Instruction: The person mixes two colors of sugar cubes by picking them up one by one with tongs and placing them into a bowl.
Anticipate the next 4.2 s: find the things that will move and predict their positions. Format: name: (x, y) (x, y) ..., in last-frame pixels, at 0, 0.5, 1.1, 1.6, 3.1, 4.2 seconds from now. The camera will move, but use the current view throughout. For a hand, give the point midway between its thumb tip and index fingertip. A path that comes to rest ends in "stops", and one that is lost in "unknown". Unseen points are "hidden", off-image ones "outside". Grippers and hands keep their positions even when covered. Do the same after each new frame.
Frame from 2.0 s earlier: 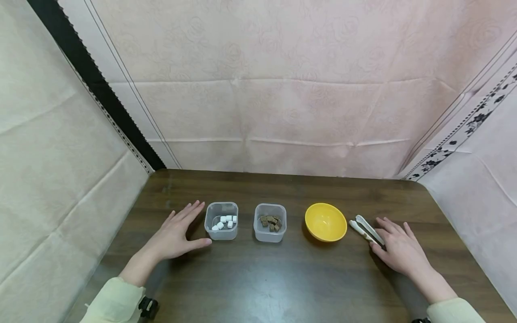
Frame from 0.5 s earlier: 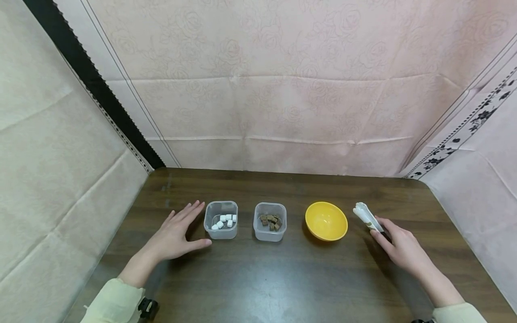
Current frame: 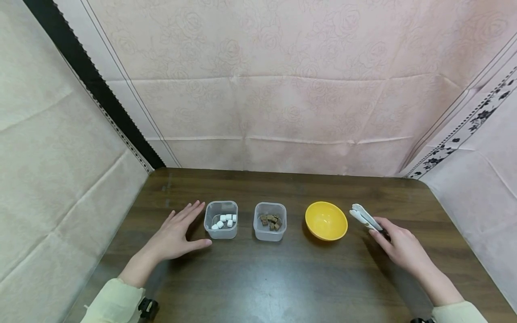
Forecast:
white-tipped metal tongs: (372, 224) (380, 222) (388, 226) (382, 220) (366, 211) (352, 204)
right hand: (368, 226) (372, 226) (377, 226) (372, 219) (355, 211) (340, 207)

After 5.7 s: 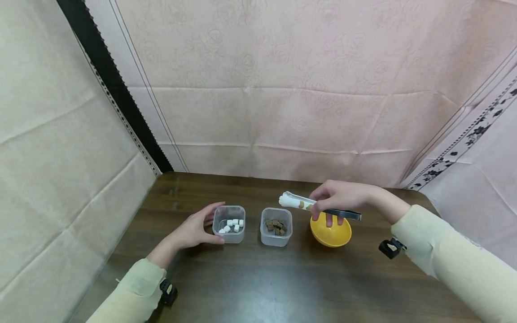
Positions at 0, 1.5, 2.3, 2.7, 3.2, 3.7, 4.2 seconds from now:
white-tipped metal tongs: (319, 207) (270, 209) (253, 207) (253, 208) (249, 211) (246, 213) (243, 216)
right hand: (310, 214) (266, 216) (257, 212) (255, 214) (252, 215) stops

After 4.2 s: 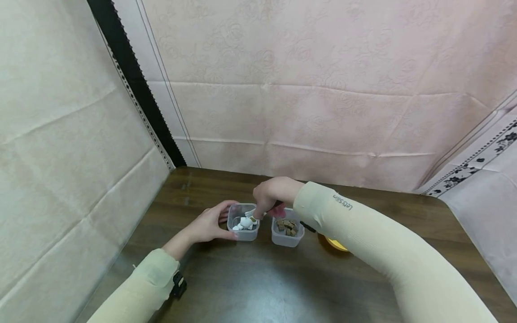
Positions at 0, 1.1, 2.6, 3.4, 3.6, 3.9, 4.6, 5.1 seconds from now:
white-tipped metal tongs: (256, 214) (249, 214) (243, 219) (239, 222) (238, 223) (238, 223) (242, 219) (243, 219)
right hand: (264, 216) (256, 214) (247, 215) (246, 215) (245, 216) (246, 217) (246, 213) (247, 212)

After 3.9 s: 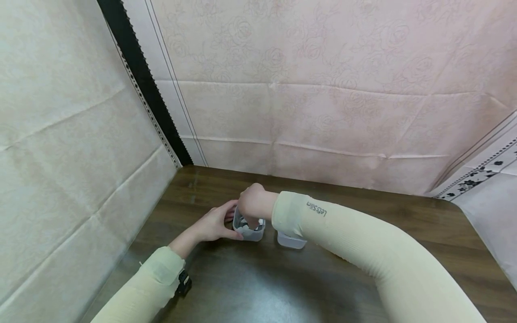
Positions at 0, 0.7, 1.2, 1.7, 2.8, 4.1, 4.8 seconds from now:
white-tipped metal tongs: (244, 223) (248, 219) (249, 219) (250, 219) (267, 205) (318, 200) (356, 205)
right hand: (252, 218) (252, 214) (253, 212) (253, 212) (276, 206) (323, 207) (357, 213)

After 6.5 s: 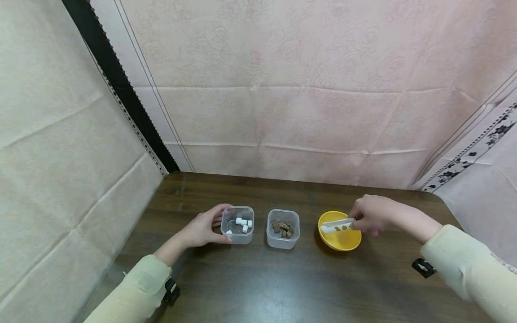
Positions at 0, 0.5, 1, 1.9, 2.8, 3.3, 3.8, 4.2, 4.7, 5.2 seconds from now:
white-tipped metal tongs: (351, 223) (354, 222) (348, 208) (277, 203) (253, 204) (250, 207) (244, 214) (240, 217) (236, 220) (237, 221)
right hand: (349, 230) (351, 229) (348, 216) (283, 208) (261, 207) (257, 209) (249, 214) (245, 214) (240, 216) (242, 218)

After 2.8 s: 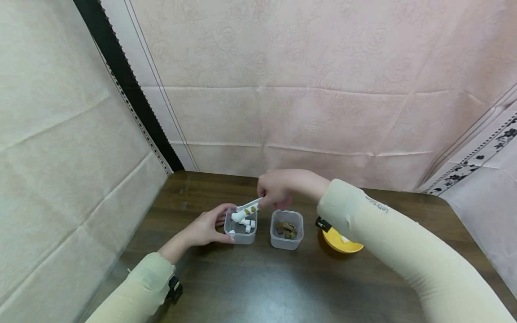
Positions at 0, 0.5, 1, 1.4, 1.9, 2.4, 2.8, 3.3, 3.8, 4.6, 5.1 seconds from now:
white-tipped metal tongs: (258, 204) (254, 207) (248, 214) (244, 217) (240, 220) (241, 221) (250, 215) (265, 208) (285, 205) (325, 204) (354, 211)
right hand: (265, 207) (261, 209) (253, 213) (249, 214) (244, 216) (246, 218) (256, 216) (270, 213) (292, 209) (330, 212) (358, 218)

